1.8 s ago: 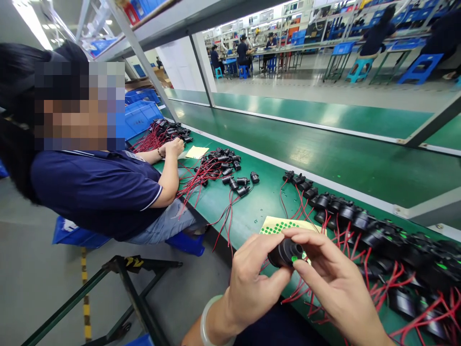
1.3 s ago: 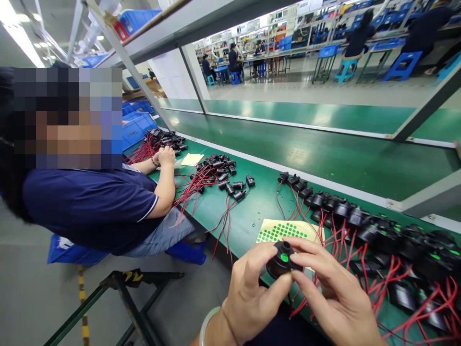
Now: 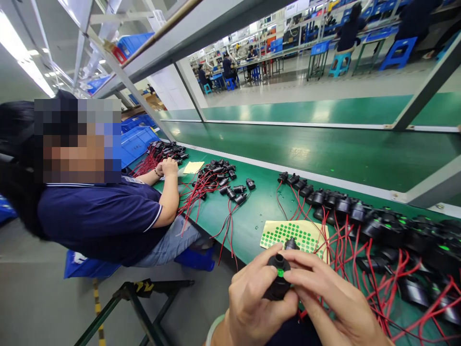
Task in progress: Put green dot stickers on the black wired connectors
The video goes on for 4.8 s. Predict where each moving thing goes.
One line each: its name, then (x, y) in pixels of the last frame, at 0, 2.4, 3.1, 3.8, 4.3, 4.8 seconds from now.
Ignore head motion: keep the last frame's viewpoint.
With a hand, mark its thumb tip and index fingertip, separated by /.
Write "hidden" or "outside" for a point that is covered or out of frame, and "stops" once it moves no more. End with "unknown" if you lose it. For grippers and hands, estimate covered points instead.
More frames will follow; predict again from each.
black wired connector: (277, 276) (375, 228) hidden hidden hidden hidden
black wired connector: (241, 198) (241, 198) (241, 198) (242, 195) (242, 197) (286, 248)
left hand: (292, 287)/(283, 274) (273, 229)/(269, 218) (278, 231)/(281, 231) (245, 200)/(244, 195) (246, 202)/(244, 194) (303, 258)/(274, 224)

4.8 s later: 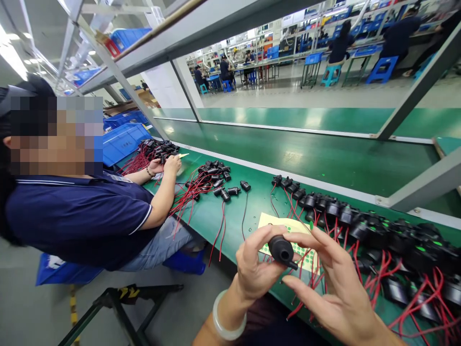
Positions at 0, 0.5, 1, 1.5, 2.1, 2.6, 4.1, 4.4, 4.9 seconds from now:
black wired connector: (281, 250) (272, 242) (266, 233) (288, 263) (289, 263) (288, 262) (289, 266) (287, 265) (285, 264)
green dot sticker: hidden (330, 228) (341, 222) hidden hidden hidden hidden hidden (292, 268)
left hand: (297, 259)/(270, 226) (288, 254)/(268, 223) (268, 232)/(273, 222) (292, 266)/(294, 245) (287, 264)/(297, 248) (287, 264)/(294, 247) (289, 267)/(295, 251) (284, 265)/(293, 250) (282, 263)/(288, 247)
right hand: (291, 272)/(313, 229) (303, 272)/(333, 232) (335, 257)/(342, 229) (319, 281)/(312, 285) (310, 276)/(300, 271) (312, 279)/(301, 274) (320, 285)/(299, 269) (318, 288)/(298, 270) (308, 275)/(300, 269)

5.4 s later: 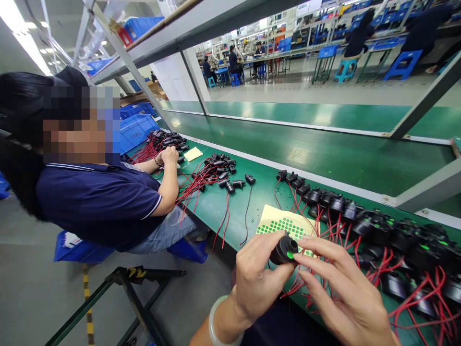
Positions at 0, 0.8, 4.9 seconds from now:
black wired connector: (284, 250) (290, 257) (388, 229)
left hand: (286, 253)/(290, 238) (296, 272)/(289, 237) (267, 225)/(259, 212)
right hand: (309, 271)/(296, 259) (303, 265)/(303, 252) (414, 263)/(397, 241)

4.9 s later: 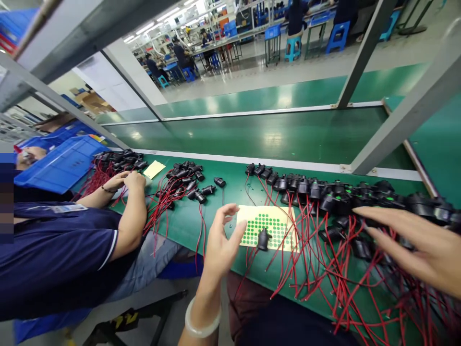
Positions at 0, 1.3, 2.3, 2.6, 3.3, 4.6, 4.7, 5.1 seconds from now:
black wired connector: (220, 182) (220, 182) (235, 222) (246, 270) (243, 276) (257, 281) stops
left hand: (240, 232)/(231, 219) (248, 223)/(250, 221) (242, 228)/(235, 208) (253, 265)/(241, 253) (256, 271)/(241, 255) (271, 293)/(256, 264) (272, 291)/(259, 265) (273, 289)/(263, 263)
right hand: (370, 234)/(355, 213) (251, 224)/(253, 223) (271, 246)/(273, 210) (262, 275)/(275, 241) (269, 261)/(271, 221) (300, 280)/(301, 280) (291, 297)/(291, 297) (285, 290)/(272, 291)

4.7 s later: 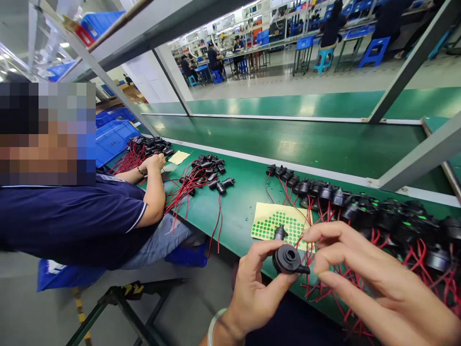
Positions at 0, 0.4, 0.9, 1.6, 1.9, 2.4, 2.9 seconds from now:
black wired connector: (287, 259) (287, 258) (286, 257) (285, 257) (287, 262) (291, 267) (290, 270)
green dot sticker: hidden hidden hidden (294, 260) (294, 268) (299, 273) (294, 271)
left hand: (295, 273)/(286, 248) (296, 272)/(290, 246) (295, 271)/(289, 243) (292, 271)/(284, 243) (295, 275)/(287, 248) (297, 282)/(290, 253) (296, 296)/(294, 272)
right hand: (319, 276)/(318, 278) (314, 270)/(302, 267) (321, 273)/(297, 260) (322, 278)/(295, 269) (318, 278)/(298, 271) (299, 273)/(307, 274) (308, 282)/(296, 276)

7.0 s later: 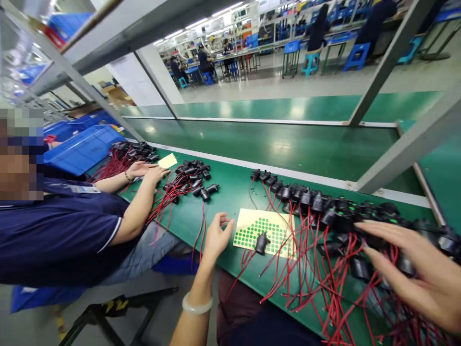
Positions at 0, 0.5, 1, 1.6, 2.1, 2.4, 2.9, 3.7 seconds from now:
black wired connector: (205, 194) (205, 194) (205, 194) (204, 194) (206, 213) (232, 255) (245, 277) (249, 282)
left hand: (234, 220)/(229, 215) (243, 237)/(245, 230) (244, 235)/(247, 232) (210, 194)/(205, 193) (205, 215)/(211, 213) (226, 270)/(238, 244) (247, 299)/(251, 258) (253, 299)/(255, 266)
right hand: (347, 252)/(339, 231) (245, 235)/(245, 232) (243, 234)/(244, 232) (275, 233)/(273, 236) (270, 240)/(268, 230) (253, 267)/(263, 220) (257, 284)/(271, 233) (299, 265)/(297, 269)

